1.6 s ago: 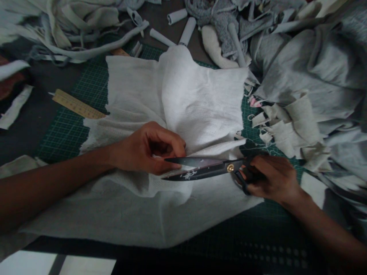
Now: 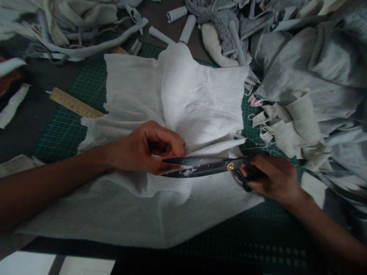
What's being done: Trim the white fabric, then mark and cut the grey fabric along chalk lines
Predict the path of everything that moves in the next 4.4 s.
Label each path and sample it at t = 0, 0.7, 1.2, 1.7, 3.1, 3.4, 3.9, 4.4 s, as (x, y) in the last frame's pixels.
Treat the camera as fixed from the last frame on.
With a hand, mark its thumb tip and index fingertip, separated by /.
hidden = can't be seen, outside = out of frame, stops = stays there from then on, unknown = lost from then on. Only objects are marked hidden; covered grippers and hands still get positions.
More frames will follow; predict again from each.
black tailor's scissors: (221, 166) (221, 166) (221, 166) (221, 166) (222, 163) (235, 151) (229, 154) (224, 152)
left hand: (184, 172)/(168, 172) (182, 173)/(166, 173) (180, 170)/(169, 174) (180, 171)/(169, 174) (186, 176)/(167, 166) (187, 167)/(179, 166) (182, 165)/(172, 166) (185, 161)/(169, 162)
right hand: (245, 166)/(247, 174) (245, 167)/(249, 175) (245, 167)/(249, 175) (243, 167)/(248, 175) (245, 164)/(247, 174) (248, 164)/(250, 165) stops

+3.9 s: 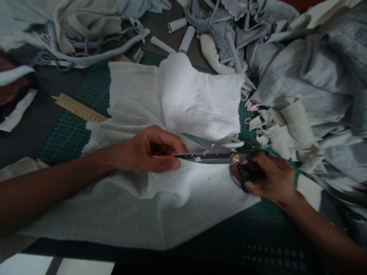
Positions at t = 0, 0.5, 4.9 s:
black tailor's scissors: (228, 157) (224, 155) (309, 142)
white fabric panel: (168, 152) (165, 152) (153, 154)
left hand: (182, 167)/(172, 168) (185, 163)/(170, 165) (126, 131)/(138, 128)
right hand: (244, 167)/(246, 169) (243, 167)/(246, 169) (208, 120)/(207, 113)

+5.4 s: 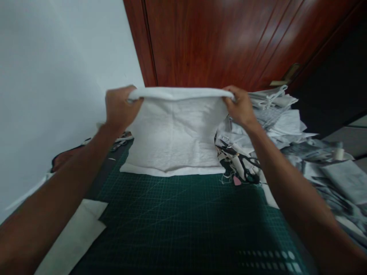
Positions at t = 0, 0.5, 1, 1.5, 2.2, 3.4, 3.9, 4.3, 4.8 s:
white fabric panel: (175, 131) (174, 147) (173, 164) (177, 185) (180, 185) (174, 176) (164, 145) (153, 111) (168, 181)

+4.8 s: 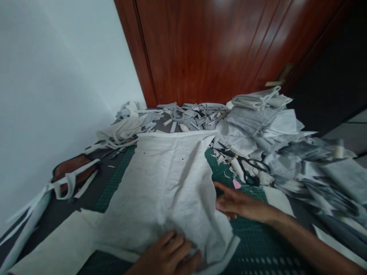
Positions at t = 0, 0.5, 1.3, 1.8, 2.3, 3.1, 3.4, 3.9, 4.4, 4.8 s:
wooden ruler: hidden hidden hidden hidden hidden (190, 165) (200, 184) (197, 191) (204, 178) (209, 185)
left hand: (192, 265)/(201, 257) (126, 149)/(132, 143) (127, 137)/(128, 139) unknown
right hand: (214, 209)/(205, 186) (191, 147)/(185, 142) (190, 176)/(182, 176) (222, 195)/(211, 189) (244, 192)/(237, 184) (234, 179)/(235, 175) (237, 198)/(230, 193) (253, 206)/(248, 211) (256, 227)/(245, 223) (267, 200)/(265, 201)

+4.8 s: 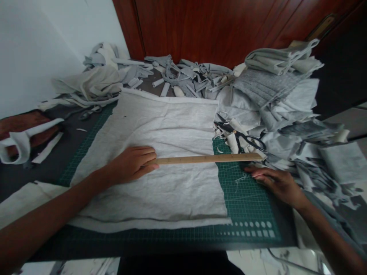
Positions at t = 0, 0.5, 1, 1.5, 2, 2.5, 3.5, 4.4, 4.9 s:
wooden ruler: (198, 159) (193, 170) (189, 169) (187, 168) (191, 168) (189, 169) (185, 168) stops
pink tailor's chalk: hidden hidden (200, 169) (183, 175) (155, 172) (154, 174) (201, 174) (224, 175) (202, 166)
left hand: (157, 163)/(148, 169) (166, 171)/(160, 167) (166, 172)/(169, 167) (155, 172)/(162, 172) (150, 170)/(158, 163) (151, 173)/(149, 173) (150, 169)/(153, 177) (152, 176)/(164, 177) (160, 207)/(175, 205)
right hand: (253, 177)/(250, 177) (210, 227)/(205, 229) (199, 172)/(196, 174) (181, 179)/(181, 180) (155, 175)/(154, 176) (154, 175)/(152, 177) (201, 174)/(202, 178) (220, 175)/(222, 179) (199, 170)/(200, 171)

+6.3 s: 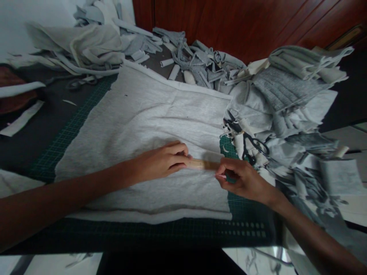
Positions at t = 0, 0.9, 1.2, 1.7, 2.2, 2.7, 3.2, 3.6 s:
wooden ruler: (198, 163) (193, 163) (185, 162) (160, 160) (155, 160) stops
pink tailor's chalk: (221, 176) (203, 169) (203, 168) (200, 173) (194, 171) stops
left hand: (185, 164)/(190, 163) (147, 161)/(157, 157) (137, 158)/(145, 156) (104, 152)/(117, 153) (96, 152)/(109, 151) (95, 152)/(106, 153) (134, 157)/(142, 156) (134, 156)/(137, 157)
right hand: (220, 178)/(221, 181) (200, 170)/(200, 171) (201, 170)/(201, 170) (196, 176)/(193, 174) (192, 175)/(187, 173) stops

